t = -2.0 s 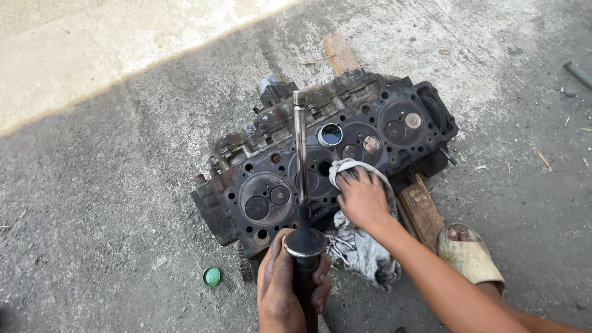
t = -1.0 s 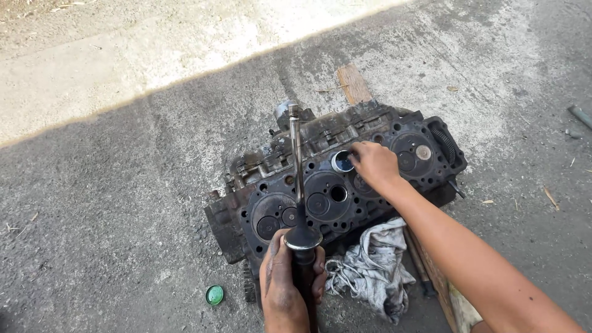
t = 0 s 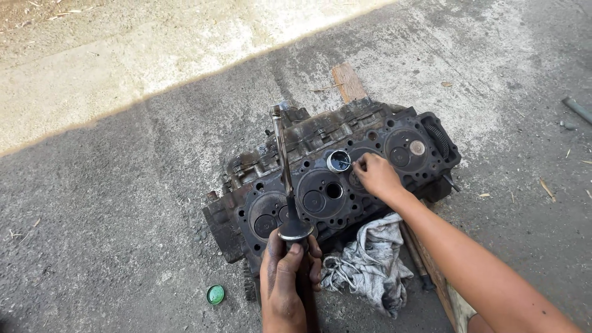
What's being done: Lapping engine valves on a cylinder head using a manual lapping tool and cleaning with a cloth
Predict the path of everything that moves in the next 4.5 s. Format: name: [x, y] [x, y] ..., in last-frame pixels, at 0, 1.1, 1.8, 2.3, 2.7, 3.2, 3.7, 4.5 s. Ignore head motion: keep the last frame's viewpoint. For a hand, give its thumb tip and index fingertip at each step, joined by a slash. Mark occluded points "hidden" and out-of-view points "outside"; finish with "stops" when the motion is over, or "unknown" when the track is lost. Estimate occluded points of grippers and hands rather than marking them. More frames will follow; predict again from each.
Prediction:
steel engine valve: [289, 185] [311, 187] [315, 191] [312, 188] [310, 188] [308, 186] stops
wooden-handled suction lapping tool: [304, 287] [325, 278] [330, 278] [332, 279] [331, 277] [330, 276] [331, 278] [336, 274]
thin applicator stick: [347, 164] [367, 213] [337, 235] [338, 236] [340, 233] stops
left hand: [295, 251]/[305, 231] [318, 242]/[328, 225] [322, 237]/[333, 229] [322, 239]/[332, 230] [320, 238]/[329, 227] stops
right hand: [356, 165]/[363, 169] [378, 221]/[381, 223] [347, 246]/[350, 242] [348, 246]/[351, 241] [353, 246]/[355, 241] stops

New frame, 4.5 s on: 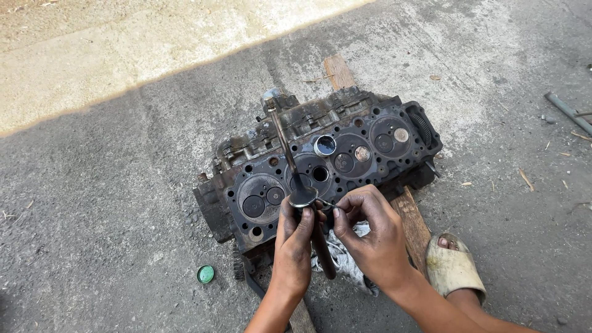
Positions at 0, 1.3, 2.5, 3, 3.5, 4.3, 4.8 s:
wooden-handled suction lapping tool: [320, 244] [314, 230] [294, 227] [286, 221] [302, 245] [317, 255] [317, 255]
thin applicator stick: [327, 203] [312, 212] [333, 147] [335, 149] [348, 143] [334, 199] [318, 206]
left hand: [308, 212]/[313, 200] [315, 217]/[312, 195] [313, 219]/[300, 206] [301, 209]/[300, 192] [299, 206]/[310, 208] [308, 209]/[320, 205] [309, 212]/[319, 210]
right hand: [336, 217]/[341, 209] [319, 225]/[324, 217] [343, 150]/[349, 147] [341, 151]/[346, 155] [355, 149]/[356, 153] [345, 208]/[346, 213] [331, 217]/[329, 217]

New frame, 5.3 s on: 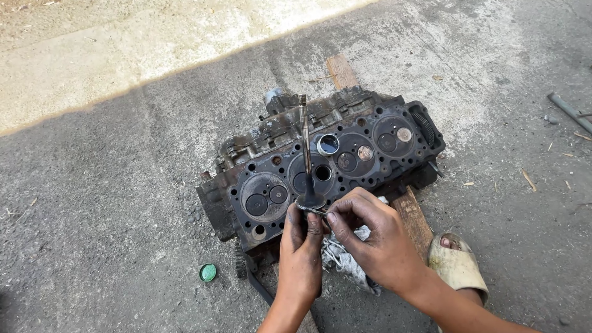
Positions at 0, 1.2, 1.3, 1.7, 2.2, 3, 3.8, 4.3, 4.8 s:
steel engine valve: [308, 166] [305, 165] [306, 166] [305, 165] [298, 168] [312, 165] [306, 169] [295, 164] [293, 165]
wooden-handled suction lapping tool: [319, 257] [306, 226] [306, 227] [306, 227] [322, 251] [292, 227] [295, 229] [317, 249] [323, 245]
thin applicator stick: [318, 212] [322, 215] [320, 215] [326, 215] [323, 219] hidden [341, 150] [336, 195] [324, 209]
left hand: [313, 215]/[322, 210] [318, 218]/[318, 205] [319, 222]/[317, 207] [321, 220]/[315, 204] [320, 223]/[313, 205] [307, 217]/[298, 203] [308, 218]/[315, 210] [309, 210]/[317, 205] [318, 217]/[314, 199]
right hand: [330, 223]/[331, 223] [333, 227]/[334, 224] [331, 229]/[331, 224] [336, 228]/[339, 227] [331, 232]/[335, 229] [341, 141]/[344, 140] [348, 151]/[350, 157] [346, 203]/[347, 202] [335, 222]/[336, 213]

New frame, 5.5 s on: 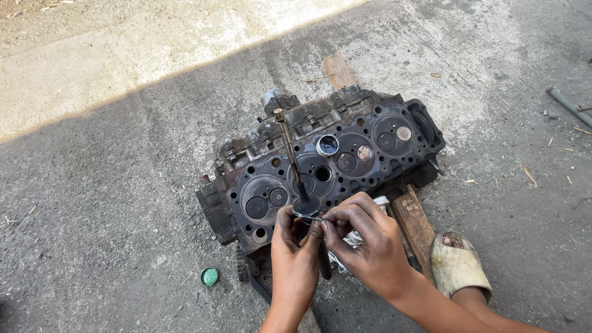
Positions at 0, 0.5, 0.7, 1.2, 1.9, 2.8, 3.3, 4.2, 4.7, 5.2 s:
steel engine valve: [295, 170] [296, 171] [293, 171] [294, 172] [293, 174] [292, 176] [314, 174] [302, 172] [300, 172] [296, 169]
wooden-handled suction lapping tool: [322, 252] [323, 252] [323, 251] [323, 254] [328, 253] [329, 251] [298, 239] [312, 254] [322, 255] [323, 252]
thin applicator stick: [314, 218] [331, 211] [330, 213] [316, 223] [335, 209] [332, 213] [343, 157] [342, 151] [337, 213] [330, 214]
left hand: [317, 226]/[311, 208] [321, 224]/[314, 213] [320, 223]/[314, 212] [317, 232]/[315, 213] [319, 224]/[320, 213] [322, 227]/[319, 215] [310, 224]/[314, 215] [296, 214]/[312, 207] [302, 219]/[316, 211] [305, 220]/[313, 210]
right hand: [324, 231]/[326, 219] [343, 223]/[345, 214] [342, 223]/[344, 216] [325, 235]/[329, 228] [344, 221]/[349, 217] [339, 228]/[343, 221] [351, 163]/[353, 158] [351, 149]/[354, 157] [350, 224]/[350, 219] [342, 226]/[345, 218]

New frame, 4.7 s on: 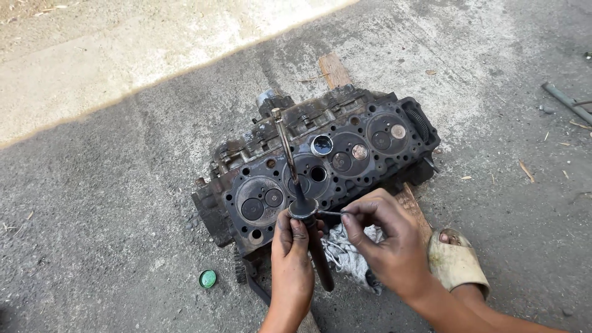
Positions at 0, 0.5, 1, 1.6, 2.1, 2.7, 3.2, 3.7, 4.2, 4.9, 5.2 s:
steel engine valve: [293, 172] [289, 169] [292, 170] [289, 170] [288, 172] [280, 172] [284, 174] [289, 178] [290, 175] [280, 168] [270, 168]
wooden-handled suction lapping tool: [317, 254] [318, 252] [317, 253] [318, 258] [320, 252] [317, 245] [314, 241] [329, 255] [323, 249] [314, 242] [311, 242]
stained light gray cloth: [351, 251] [351, 251] [351, 251] [351, 251] [351, 251] [351, 251] [351, 251] [351, 251] [351, 251] [359, 216] [357, 225]
thin applicator stick: [330, 213] [324, 214] [320, 217] [306, 222] [323, 212] [317, 217] [309, 219] [351, 163] [327, 145] hidden hidden
left hand: [297, 219]/[310, 211] [299, 220]/[307, 210] [301, 221]/[308, 212] [302, 223]/[306, 209] [301, 221]/[307, 212] [298, 222]/[305, 211] [303, 223]/[306, 211] [305, 222]/[315, 215] [302, 216]/[309, 209] [291, 210]/[300, 207] [284, 212]/[292, 205]
right hand: [344, 223]/[344, 218] [336, 225]/[339, 218] [330, 228]/[332, 220] [316, 234]/[319, 223] [333, 224]/[337, 217] [324, 231]/[329, 224] [315, 233]/[320, 225] [360, 172]/[361, 166] [334, 151]/[334, 142] [380, 168]/[375, 171] [332, 181]/[340, 178]

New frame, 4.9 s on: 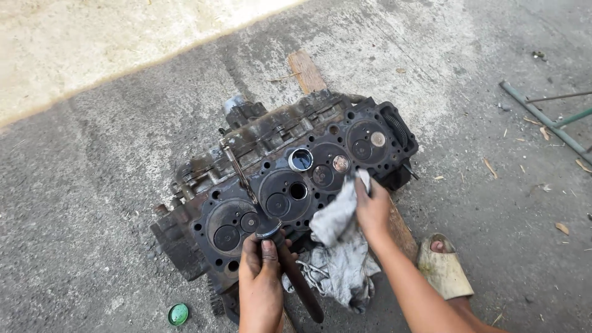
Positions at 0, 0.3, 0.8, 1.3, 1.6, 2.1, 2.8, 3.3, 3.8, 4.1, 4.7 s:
steel engine valve: [250, 194] [239, 197] [247, 191] [252, 194] [243, 196] [281, 206] [308, 199] [308, 199] [301, 189] [296, 192] hidden
wooden-handled suction lapping tool: [294, 276] [291, 278] [295, 277] [298, 283] [292, 282] [324, 283] [376, 213] [364, 210] [336, 180] [319, 183] [281, 206]
stained light gray cloth: [340, 245] [338, 251] [338, 257] [336, 260] [333, 266] [335, 277] stops
left hand: [266, 242]/[275, 236] [258, 248]/[267, 236] [266, 244]/[274, 234] [271, 245]/[278, 236] [264, 249]/[270, 235] [294, 243]/[306, 244] [341, 314]/[326, 296] [341, 314]/[324, 297] [339, 311]/[322, 295] [331, 290]/[316, 280] [265, 175]/[258, 148]
right hand: [356, 182]/[351, 184] [308, 196]/[314, 191] [318, 211]/[319, 207] [315, 214]/[310, 205] [308, 259]/[305, 243] [317, 313]/[319, 306] [356, 216]/[358, 206] [346, 213]/[346, 203] [318, 187]/[318, 177] [307, 190]/[309, 181] [299, 214]/[285, 178]

